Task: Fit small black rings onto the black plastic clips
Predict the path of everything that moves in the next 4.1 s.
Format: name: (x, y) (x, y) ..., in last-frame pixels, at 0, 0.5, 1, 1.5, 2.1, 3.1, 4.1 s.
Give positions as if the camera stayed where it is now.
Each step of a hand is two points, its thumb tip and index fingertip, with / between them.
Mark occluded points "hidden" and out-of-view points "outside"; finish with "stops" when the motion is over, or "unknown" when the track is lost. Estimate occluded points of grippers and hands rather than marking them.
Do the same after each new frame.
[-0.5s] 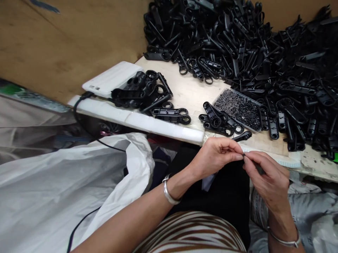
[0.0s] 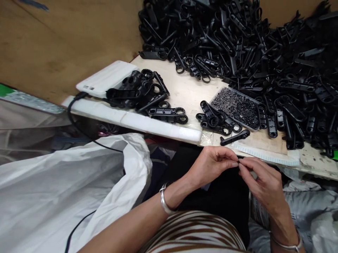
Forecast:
black plastic clip: (235, 138) (235, 138) (235, 138) (235, 138) (235, 138) (243, 142) (242, 143)
small black ring: (239, 162) (239, 159) (239, 158) (237, 160) (241, 162) (260, 150) (251, 143)
left hand: (241, 164)/(237, 162) (242, 164)/(238, 160) (240, 163)/(236, 159) (240, 163)/(236, 159) (240, 166)/(245, 166) (240, 149)/(241, 143) (237, 147)/(240, 145)
right hand: (243, 164)/(238, 165) (244, 163)/(239, 163) (244, 161)/(240, 164) (243, 164)/(237, 163) (247, 161)/(242, 164) (261, 152)/(260, 153) (257, 145)/(252, 148)

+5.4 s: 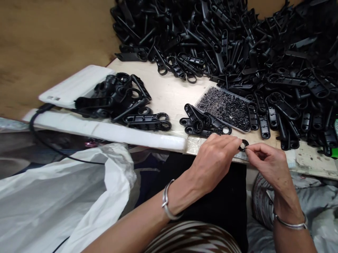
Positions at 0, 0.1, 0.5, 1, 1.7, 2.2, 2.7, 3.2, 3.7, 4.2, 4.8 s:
black plastic clip: (239, 145) (238, 146) (236, 147) (237, 146) (236, 148) (236, 148) (237, 150) (239, 153) (275, 113) hidden hidden
left hand: (235, 148)/(238, 151) (233, 152)/(237, 150) (229, 153)/(234, 154) (230, 153)/(236, 154) (228, 156)/(232, 161) (228, 154)/(232, 158) (228, 163)/(235, 167) (231, 166)/(239, 168) (194, 144)/(201, 143) (205, 139)/(210, 122) (194, 129)/(201, 128)
right hand: (249, 151)/(246, 154) (249, 151)/(246, 153) (247, 150)/(242, 153) (244, 151)/(242, 158) (245, 151)/(245, 160) (248, 150)/(248, 150) (240, 154)/(248, 141) (241, 154)/(244, 143) (285, 109)/(279, 89) (246, 123)/(241, 114) (229, 134)/(227, 125)

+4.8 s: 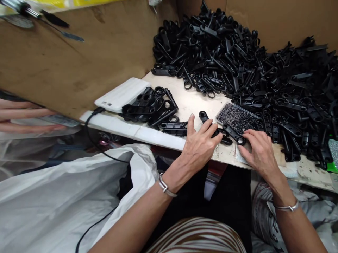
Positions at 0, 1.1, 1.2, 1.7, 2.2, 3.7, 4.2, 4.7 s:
black plastic clip: (234, 134) (246, 153) (246, 154) (245, 159) (246, 158) (237, 148) (236, 147) (234, 146)
black plastic clip: (222, 138) (215, 137) stops
left hand: (217, 137)/(221, 137) (244, 159)/(245, 154) (244, 160)/(245, 154) (245, 164)/(244, 159) (247, 164)/(246, 159) (232, 151)/(235, 150) (235, 155)/(236, 154) (220, 130)/(222, 133)
right hand: (243, 144)/(242, 136) (250, 156)/(249, 145) (250, 155)/(248, 146) (250, 162)/(240, 150) (251, 162)/(242, 149) (258, 146)/(255, 140) unknown

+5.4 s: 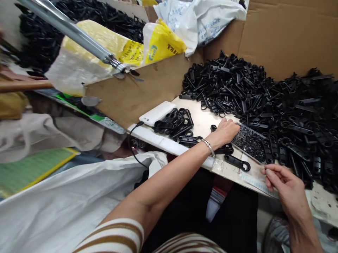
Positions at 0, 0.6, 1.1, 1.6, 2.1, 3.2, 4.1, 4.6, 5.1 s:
small black ring: (265, 167) (260, 167) (259, 163) (258, 153) (254, 156) (251, 162) (253, 170) (249, 168) (247, 166)
left hand: (232, 130)/(232, 137) (233, 134)/(235, 140) (233, 130)/(240, 132) (246, 140)/(246, 135) (252, 156)/(250, 149) (249, 163)/(250, 161) (250, 168)/(255, 166) (246, 170)/(250, 166) (242, 168)/(246, 167)
right hand: (267, 170)/(265, 168) (261, 170)/(259, 167) (261, 166)/(259, 163) (260, 156)/(258, 151) (254, 158)/(257, 154) (252, 164)/(252, 159) unknown

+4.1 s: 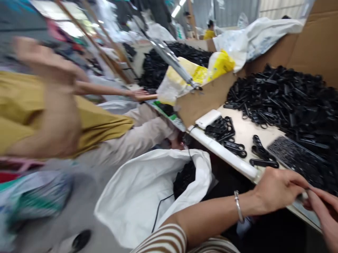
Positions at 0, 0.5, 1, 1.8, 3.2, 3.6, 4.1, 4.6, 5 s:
small black ring: (306, 191) (298, 188) (297, 184) (289, 191) (293, 187) hidden hidden hidden hidden
left hand: (302, 188)/(309, 187) (295, 188)/(301, 186) (290, 185)/(297, 186) (284, 193)/(290, 191) (281, 190)/(277, 193) (280, 191)/(276, 194) (278, 188)/(277, 192) (279, 187)/(276, 192) (282, 190)/(282, 193)

